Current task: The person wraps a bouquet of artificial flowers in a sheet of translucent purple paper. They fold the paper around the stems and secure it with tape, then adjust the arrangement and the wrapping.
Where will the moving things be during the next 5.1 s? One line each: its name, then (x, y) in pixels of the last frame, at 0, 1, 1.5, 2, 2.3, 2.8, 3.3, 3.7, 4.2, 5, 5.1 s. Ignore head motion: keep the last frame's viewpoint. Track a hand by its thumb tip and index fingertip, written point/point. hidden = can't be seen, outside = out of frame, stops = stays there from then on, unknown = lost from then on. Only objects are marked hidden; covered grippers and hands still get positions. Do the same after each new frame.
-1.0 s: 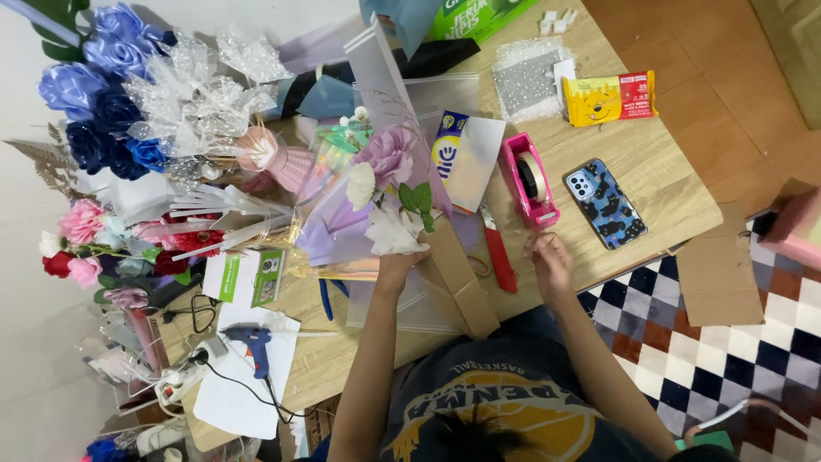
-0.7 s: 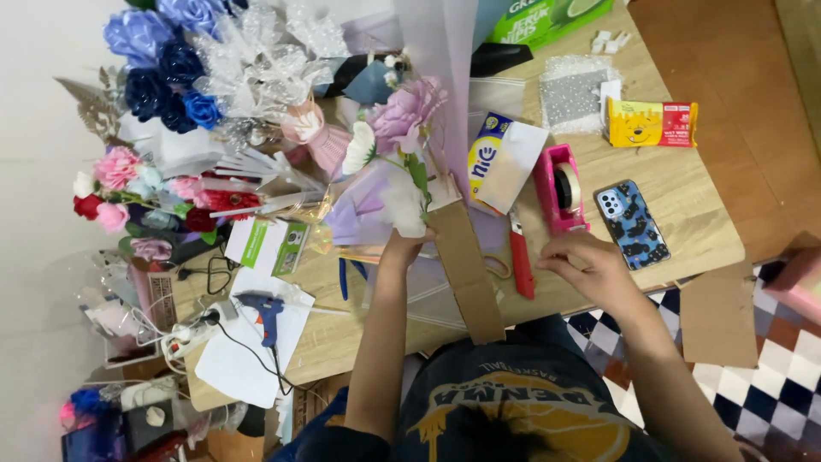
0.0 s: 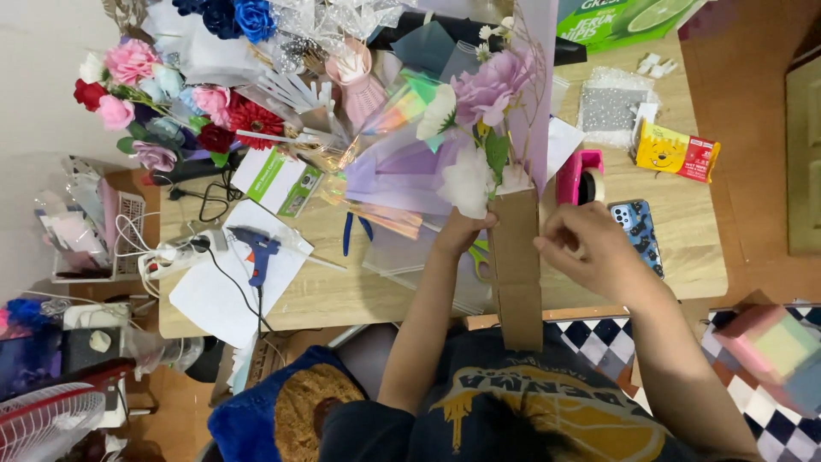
artificial flower bouquet with cardboard handle: (490, 157) (480, 165) (467, 173) (481, 172) (487, 170) (493, 170) (504, 161) (525, 173) (540, 186) (564, 183) (564, 185)
translucent purple wrapping sheet: (536, 77) (519, 76) (507, 79) (537, 84) (547, 83) (556, 83) (532, 23) (541, 26) (555, 70) (584, 62) (587, 63)
left hand: (508, 215)/(492, 172) (493, 228)/(490, 186) (506, 237)/(499, 189) (488, 250)/(472, 201) (487, 251)/(463, 200) (487, 246)/(452, 192) (543, 228)/(475, 167) (553, 235)/(469, 172) (548, 240)/(475, 177) (574, 250)/(520, 185) (575, 250)/(523, 185)
right hand: (536, 246)/(544, 244) (559, 248)/(561, 233) (577, 251)/(575, 252) (552, 222)/(552, 222) (555, 215)/(558, 212) (551, 221)/(564, 196) (559, 232)/(587, 181) (578, 201)/(583, 197) (571, 211)/(574, 215) (588, 218)/(594, 209) (588, 219)/(594, 210)

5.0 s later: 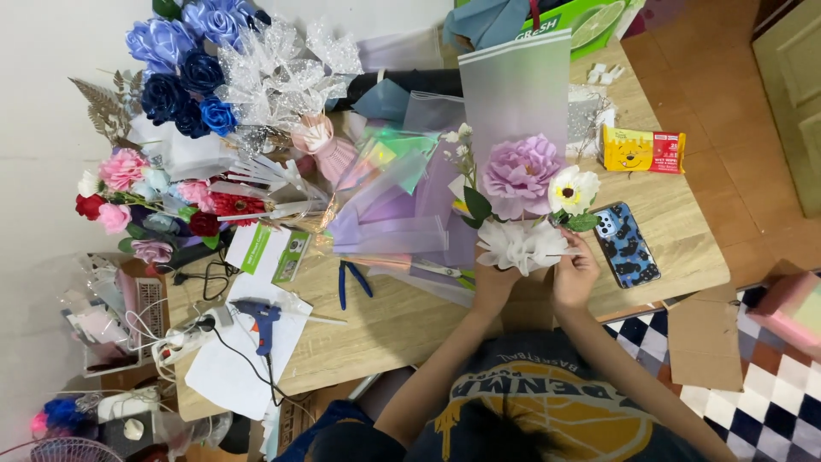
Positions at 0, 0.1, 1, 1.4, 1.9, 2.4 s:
artificial flower bouquet with cardboard handle: (526, 212) (526, 213) (534, 235) (544, 263) (601, 310) (634, 332)
translucent purple wrapping sheet: (516, 100) (519, 100) (539, 117) (565, 148) (669, 213) (697, 245)
left hand: (546, 277)/(484, 222) (547, 276)/(487, 221) (551, 303)/(510, 244) (554, 326)/(517, 266) (580, 354)/(545, 288) (614, 374)/(575, 326)
right hand: (558, 239)/(561, 230) (558, 240)/(562, 231) (547, 283)/(561, 264) (569, 313)/(585, 288) (725, 186)/(743, 113) (682, 208)/(670, 203)

